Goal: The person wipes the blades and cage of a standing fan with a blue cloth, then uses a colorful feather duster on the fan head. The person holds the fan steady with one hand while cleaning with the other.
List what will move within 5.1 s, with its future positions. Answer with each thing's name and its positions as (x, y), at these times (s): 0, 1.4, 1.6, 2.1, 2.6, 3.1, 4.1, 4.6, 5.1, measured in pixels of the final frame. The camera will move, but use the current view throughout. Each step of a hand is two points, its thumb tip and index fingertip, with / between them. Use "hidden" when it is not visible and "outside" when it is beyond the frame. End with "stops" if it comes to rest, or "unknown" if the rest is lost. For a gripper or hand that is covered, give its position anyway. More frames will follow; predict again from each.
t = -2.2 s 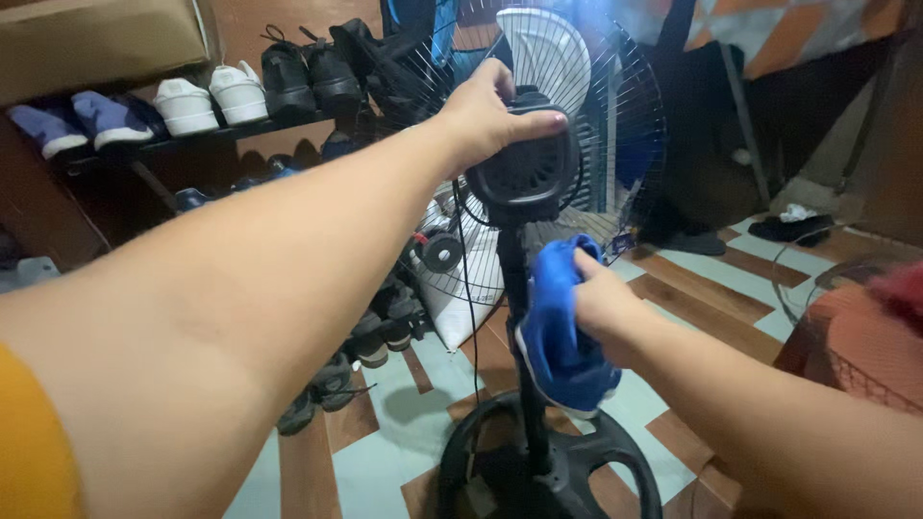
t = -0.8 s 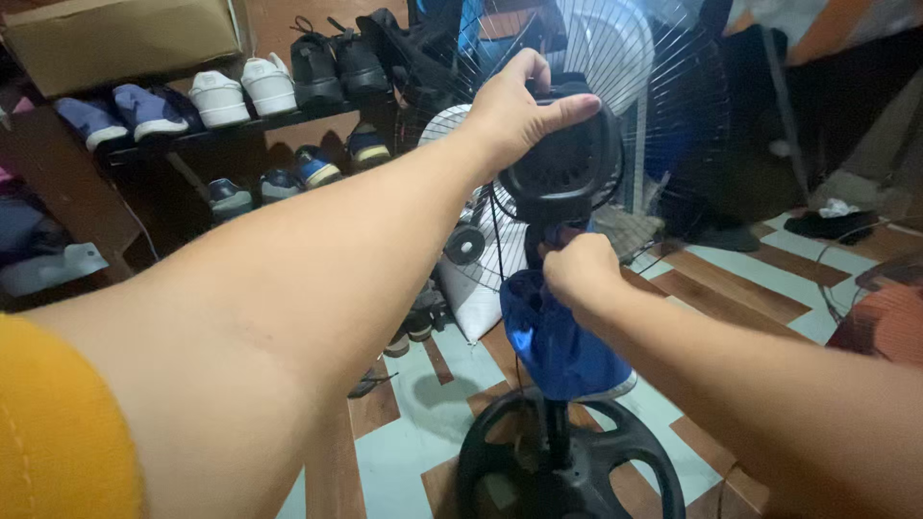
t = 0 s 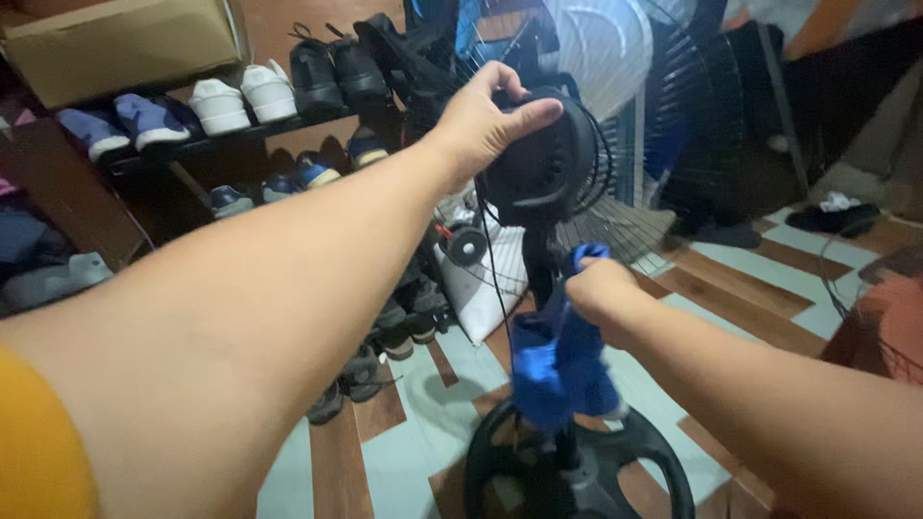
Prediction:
blue cloth: (562, 353) (682, 188) (668, 196) (811, 176) (907, 311) stops
rainbow feather duster: outside outside outside outside outside outside (738, 53) (682, 98) (753, 99)
left hand: (555, 116)/(518, 103) (538, 99)/(541, 97) (537, 97)/(545, 98) (551, 90)/(562, 92) (583, 82)/(591, 87) (610, 64)/(606, 66) (598, 69)/(588, 69) (578, 81)/(584, 83) (549, 82)/(555, 87)
right hand: (576, 298)/(563, 276) (615, 116)/(596, 99) (631, 116)/(615, 97) (864, 61)/(900, 16) outside outside (802, 73)/(771, 28) (720, 120)/(700, 81) (804, 129)/(779, 81)

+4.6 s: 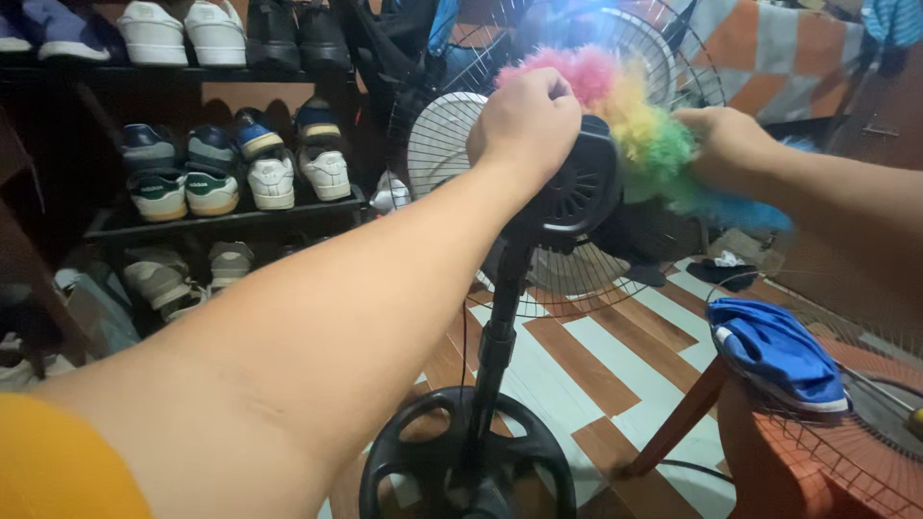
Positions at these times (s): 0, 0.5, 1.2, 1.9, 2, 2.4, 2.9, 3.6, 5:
rainbow feather duster: (646, 141) (703, 156) (700, 119) (684, 91) (667, 95) (662, 134) (772, 173) (655, 138) (717, 91)
left hand: (563, 104)/(567, 106) (537, 97)/(540, 103) (544, 101)/(547, 104) (542, 104)/(547, 105) (542, 107)/(548, 108) (536, 105)/(542, 109) (536, 103)/(540, 101) (541, 108)/(538, 102) (621, 153)/(549, 110)
right hand: (670, 167)/(659, 129) (732, 190)/(720, 145) (736, 130)/(707, 86) (704, 75)/(675, 55) (703, 87)/(669, 72) (692, 125)/(662, 91) (797, 179)/(795, 175) (690, 140)/(667, 124) (745, 74)/(719, 51)

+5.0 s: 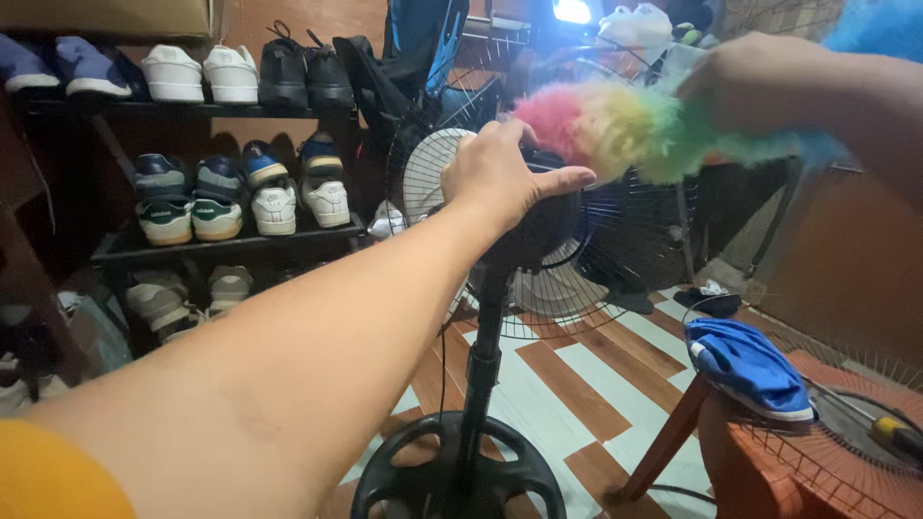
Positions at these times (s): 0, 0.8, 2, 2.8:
rainbow feather duster: (675, 130) (629, 117) (638, 112) (683, 96)
right hand: (702, 114)/(679, 94) (646, 109)/(639, 103) (659, 114)/(648, 101) (711, 96)/(720, 82)

